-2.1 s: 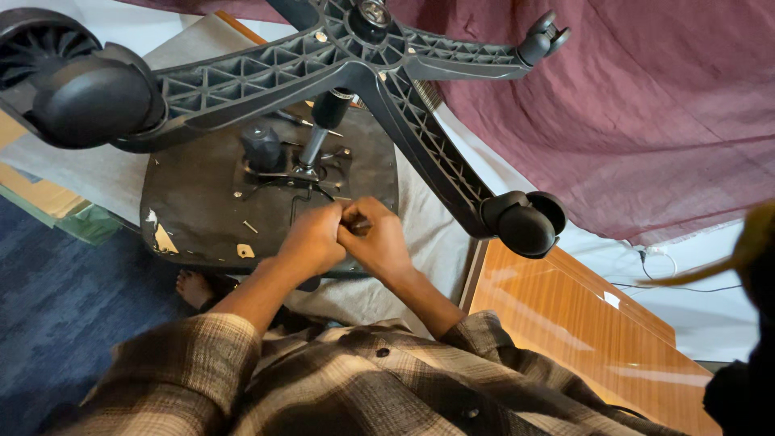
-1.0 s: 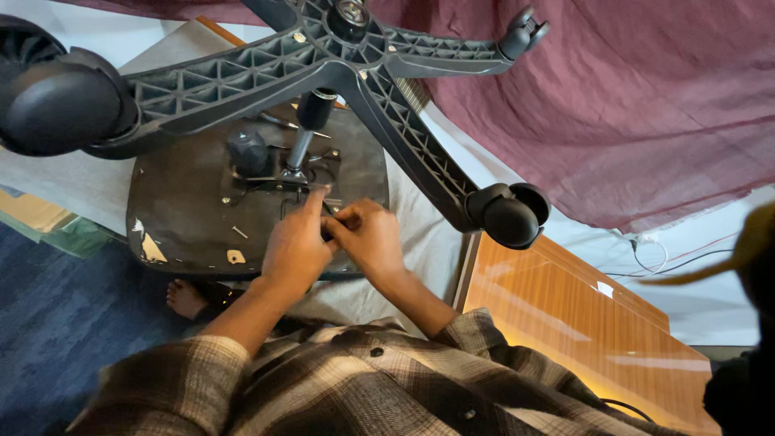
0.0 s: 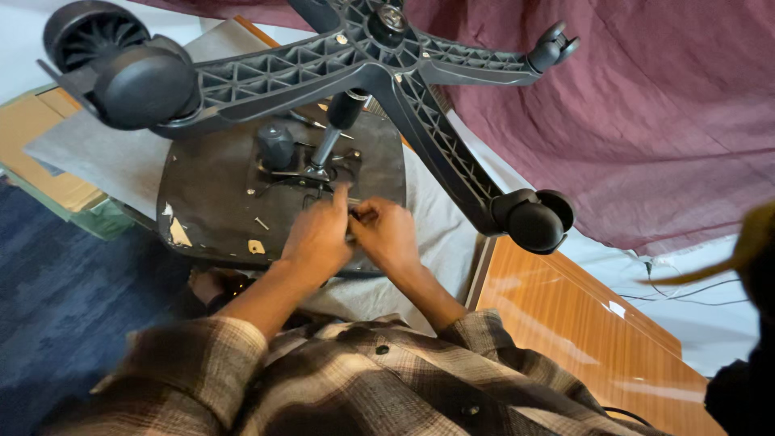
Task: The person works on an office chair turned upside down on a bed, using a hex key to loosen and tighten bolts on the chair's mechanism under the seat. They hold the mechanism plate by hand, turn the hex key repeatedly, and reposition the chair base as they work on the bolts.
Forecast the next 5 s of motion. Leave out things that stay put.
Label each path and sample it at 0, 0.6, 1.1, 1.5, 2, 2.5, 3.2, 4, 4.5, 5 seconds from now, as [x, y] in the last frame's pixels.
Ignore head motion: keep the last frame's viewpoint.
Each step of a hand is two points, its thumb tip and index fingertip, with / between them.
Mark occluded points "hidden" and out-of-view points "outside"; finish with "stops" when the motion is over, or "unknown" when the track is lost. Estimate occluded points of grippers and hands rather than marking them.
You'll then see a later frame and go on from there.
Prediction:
black-handled screwdriver: [351, 220] [353, 214] [353, 216] [355, 213] [352, 216] [349, 210] [347, 215] [347, 204] [359, 214] [357, 214]
left hand: [341, 240]/[340, 188] [347, 225]/[353, 190] [352, 231]/[353, 197] [354, 230]/[357, 201] [348, 228]/[353, 182] [350, 227]/[348, 189] [361, 234]/[355, 197] [353, 217]/[365, 176] [365, 219]/[374, 183] [360, 231]/[363, 172]
right hand: [350, 220]/[355, 214] [348, 222]/[364, 215] [351, 224]/[357, 207] [354, 220]/[363, 224] [348, 219]/[365, 228] [347, 219]/[357, 220] [345, 217]/[365, 226] [346, 206]/[366, 209] [354, 216]/[367, 224] [359, 216]/[358, 208]

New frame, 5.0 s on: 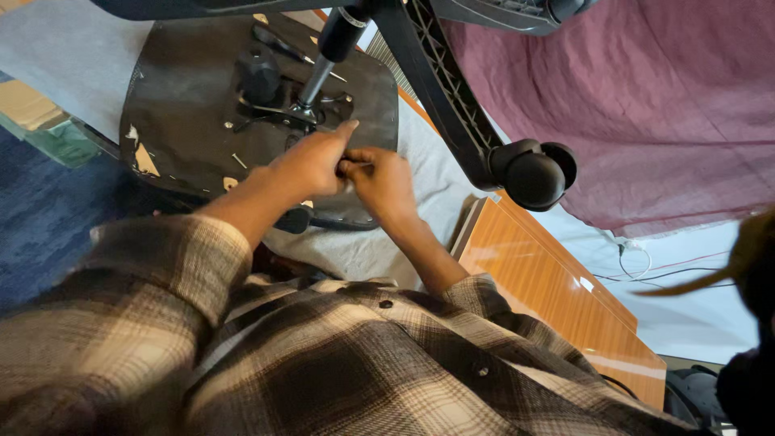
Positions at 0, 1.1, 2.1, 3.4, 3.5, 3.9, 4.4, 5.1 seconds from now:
black-handled screwdriver: [344, 163] [338, 174] [348, 172] [342, 156] [337, 157] [315, 163] [285, 157] [283, 155]
small silver screw: [240, 161] [240, 161] [240, 161] hidden hidden hidden [234, 182] [227, 183]
left hand: [346, 183]/[354, 119] [349, 188]/[351, 169] [232, 174]/[226, 162] [251, 172]/[258, 166] [248, 177]/[256, 171] [249, 189]/[253, 186] [249, 186]/[256, 178] [252, 192]/[252, 183]
right hand: [346, 166]/[345, 158] [338, 167]/[360, 189] [341, 169]/[358, 152] [349, 148]/[370, 135] [344, 149]/[365, 137] [321, 159]/[350, 139] [286, 159]/[307, 133] [286, 150]/[309, 129]

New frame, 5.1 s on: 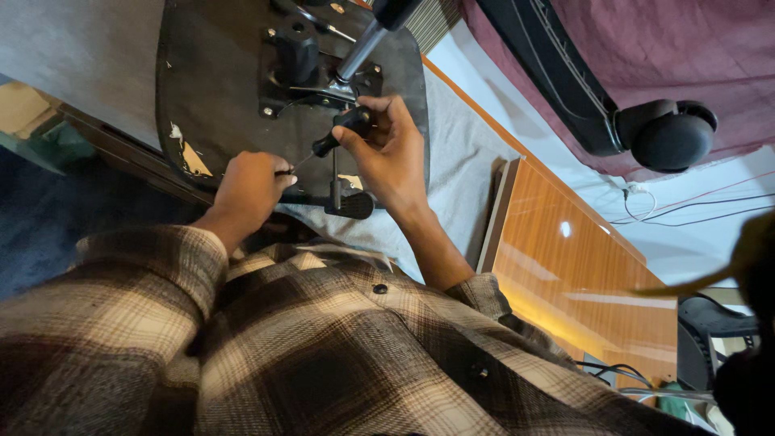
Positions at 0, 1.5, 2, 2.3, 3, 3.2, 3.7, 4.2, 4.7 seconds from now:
black-handled screwdriver: [335, 137] [317, 145] [307, 137] [306, 134] [303, 139] [308, 141] [313, 136] [315, 126] [332, 127]
left hand: [295, 178]/[291, 170] [299, 191]/[287, 170] [282, 181]/[284, 180] [286, 183]/[287, 180] [288, 180]/[279, 181] [296, 180]/[285, 182] [311, 165]/[300, 119] [332, 133]/[327, 104] [327, 138]/[338, 93]
right hand: [340, 132]/[359, 106] [317, 121]/[337, 117] [300, 117]/[320, 101] [313, 111]/[321, 86] [297, 112]/[316, 103] [310, 112]/[328, 108] [300, 121]/[320, 111] [329, 117]/[335, 113] [318, 128]/[342, 130]

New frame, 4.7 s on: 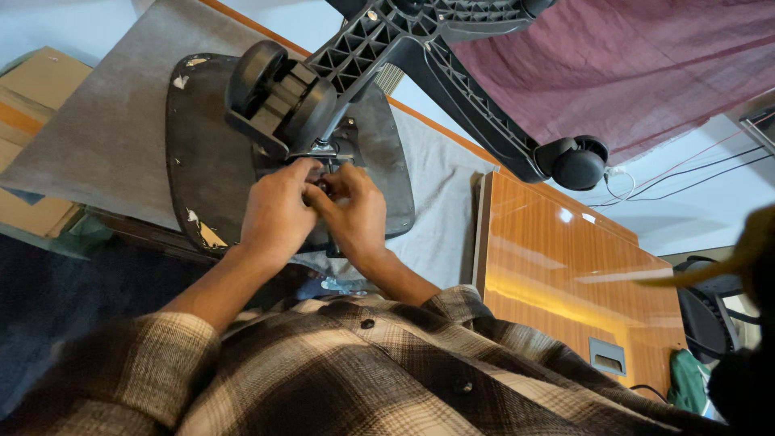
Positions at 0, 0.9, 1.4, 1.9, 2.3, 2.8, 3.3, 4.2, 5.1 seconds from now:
left hand: [317, 195]/[320, 158] [312, 210]/[316, 148] [322, 203]/[315, 134] [313, 205]/[318, 143] [310, 203]/[307, 152] [310, 207]/[310, 158] [310, 211]/[313, 148] [306, 211]/[310, 160] [305, 202]/[301, 163]
right hand: [308, 189]/[329, 186] [318, 190]/[319, 177] [314, 189]/[324, 176] [313, 192]/[323, 176] [311, 191]/[310, 172] [312, 201]/[312, 178] [311, 199]/[310, 183] [305, 201]/[320, 182] [305, 196]/[311, 177]

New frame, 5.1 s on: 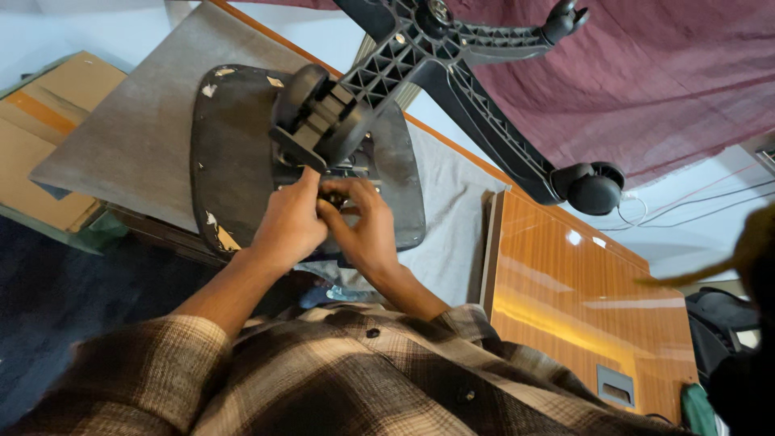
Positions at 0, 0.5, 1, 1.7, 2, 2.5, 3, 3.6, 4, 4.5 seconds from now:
left hand: [320, 211]/[319, 173] [322, 215]/[324, 188] [324, 215]/[328, 186] [323, 208]/[327, 182] [332, 209]/[327, 176] [325, 218]/[332, 194] [324, 211]/[331, 184] [333, 208]/[333, 187] [328, 211]/[335, 188] [328, 213]/[331, 183]
right hand: [321, 205]/[328, 188] [322, 208]/[325, 193] [324, 200]/[333, 190] [325, 206]/[340, 191] [333, 202]/[344, 191] [328, 212]/[340, 200] [329, 210]/[350, 204] [333, 208]/[335, 194] stops

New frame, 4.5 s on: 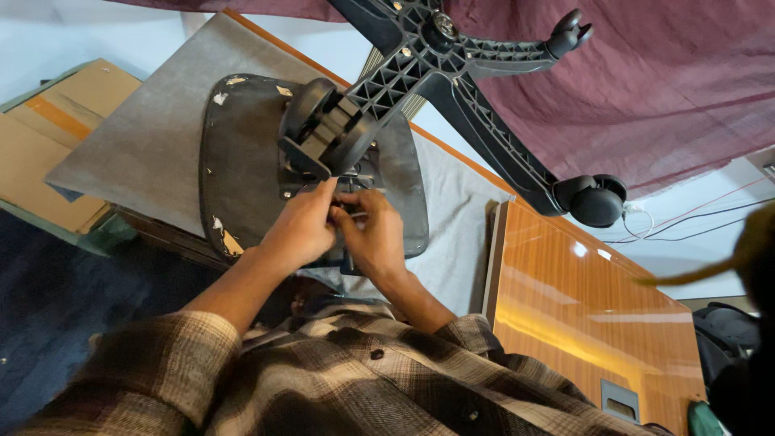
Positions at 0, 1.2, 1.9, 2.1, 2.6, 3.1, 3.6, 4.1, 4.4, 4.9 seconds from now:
black-handled screwdriver: [338, 211] [336, 216] [330, 219] [330, 212] [337, 213] [333, 219] [334, 216] [337, 214] [337, 220] [340, 231]
left hand: [332, 220]/[336, 191] [337, 228]/[347, 199] [329, 235]/[340, 206] [327, 231]/[336, 200] [330, 222]/[336, 188] [326, 224]/[326, 179] [326, 228]/[331, 187] [328, 220]/[339, 198] [333, 236]/[334, 174] [336, 239]/[339, 196]
right hand: [332, 208]/[343, 199] [329, 222]/[332, 207] [322, 230]/[329, 210] [323, 221]/[339, 210] [332, 217]/[343, 207] [329, 221]/[335, 209] [327, 223]/[340, 210] [331, 218]/[341, 206] [328, 225]/[332, 205] [338, 231]/[336, 212]

